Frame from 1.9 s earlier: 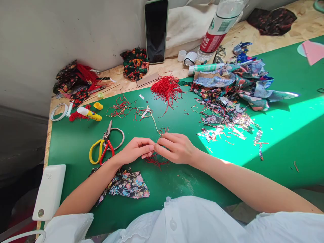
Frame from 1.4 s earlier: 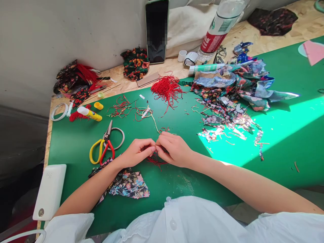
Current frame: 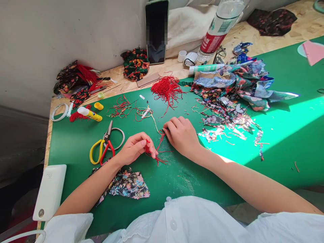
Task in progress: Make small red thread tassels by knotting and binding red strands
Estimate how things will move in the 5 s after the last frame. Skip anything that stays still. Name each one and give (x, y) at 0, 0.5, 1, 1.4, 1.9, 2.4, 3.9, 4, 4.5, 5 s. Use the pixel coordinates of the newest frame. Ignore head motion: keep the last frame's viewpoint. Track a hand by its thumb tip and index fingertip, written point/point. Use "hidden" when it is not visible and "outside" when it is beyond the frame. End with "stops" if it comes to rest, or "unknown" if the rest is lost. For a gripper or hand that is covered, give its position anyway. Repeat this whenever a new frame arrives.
bundle of red threads: (153, 154) (144, 159) (144, 156) (144, 156) (144, 155) (144, 155) (144, 155) (144, 155) (144, 156) (144, 158)
left hand: (147, 140)/(147, 146) (149, 149)/(148, 155) (152, 141)/(150, 146) (153, 139)/(151, 146) unknown
right hand: (164, 127)/(167, 128) (164, 128)/(167, 129) (169, 130)/(169, 129) (170, 127)/(170, 127) (169, 126)/(170, 127) (165, 128)/(168, 129) (157, 144)/(156, 144) (157, 144)/(156, 145) (158, 145)/(159, 148) (158, 145)/(159, 150)

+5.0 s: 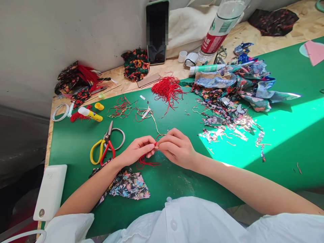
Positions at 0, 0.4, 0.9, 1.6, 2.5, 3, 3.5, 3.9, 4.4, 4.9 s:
left hand: (155, 145)/(155, 148) (155, 145)/(155, 149) (152, 140)/(151, 144) (147, 134)/(146, 140) stops
right hand: (159, 146)/(159, 150) (159, 146)/(160, 152) (155, 152)/(155, 146) (155, 155)/(160, 157) (151, 172)/(162, 165) (154, 153)/(160, 150) (162, 120)/(163, 119) (164, 120)/(165, 121) (171, 117)/(165, 111) (168, 119)/(170, 120)

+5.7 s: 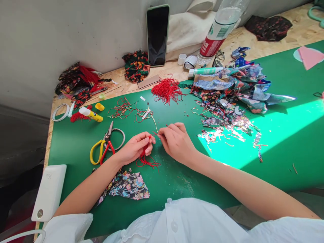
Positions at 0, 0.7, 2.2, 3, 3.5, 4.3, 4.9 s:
right hand: (160, 133)/(160, 137) (155, 142)/(156, 143) (153, 143)/(154, 142) (153, 143)/(154, 145) stops

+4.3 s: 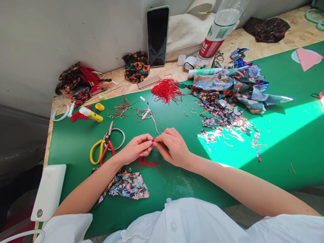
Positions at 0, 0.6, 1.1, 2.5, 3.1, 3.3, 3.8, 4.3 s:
left hand: (153, 141)/(152, 144) (153, 142)/(151, 145) (153, 141)/(152, 145) (155, 146)/(151, 149) (155, 146)/(152, 149) (155, 146)/(154, 149) (156, 148)/(156, 151) (156, 148)/(156, 152)
right hand: (155, 142)/(156, 144) (155, 142)/(156, 144) (155, 143)/(156, 145) (152, 146)/(158, 146) (155, 144)/(160, 150) (155, 144)/(160, 150) (155, 144)/(161, 151) (155, 145)/(162, 152)

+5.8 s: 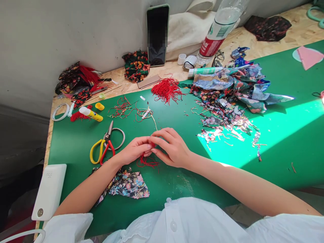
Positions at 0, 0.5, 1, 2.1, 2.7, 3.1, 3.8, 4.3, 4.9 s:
bundle of red threads: (145, 159) (146, 160) (147, 160) (149, 159) (151, 145) (148, 138) (147, 149) (148, 153) (149, 156)
left hand: (153, 145)/(155, 146) (154, 147)/(150, 152) (156, 149)/(150, 153) (152, 148)/(152, 153) (147, 141)/(149, 148) (137, 131)/(137, 136) (142, 130)/(140, 136) (145, 132)/(143, 138) (146, 132)/(145, 138)
right hand: (153, 148)/(148, 141) (153, 147)/(155, 148) (152, 149)/(158, 149) (148, 154)/(151, 151) (154, 147)/(155, 150) (158, 144)/(159, 150) (150, 159)/(163, 158) (151, 166)/(160, 160) (159, 141)/(162, 142)

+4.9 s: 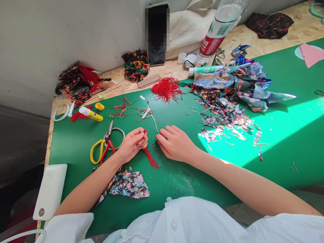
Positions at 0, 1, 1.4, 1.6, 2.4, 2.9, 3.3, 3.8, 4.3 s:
left hand: (146, 132)/(144, 138) (152, 140)/(152, 144) (153, 141)/(153, 146) (153, 142)/(153, 147) (150, 136)/(149, 141) stops
right hand: (159, 141)/(162, 141) (155, 144)/(157, 143) (155, 143)/(157, 143) (155, 143)/(157, 142) (153, 145)/(157, 147) (154, 151)/(155, 150) (151, 155)/(158, 155) (150, 158)/(160, 155) (150, 160)/(160, 156)

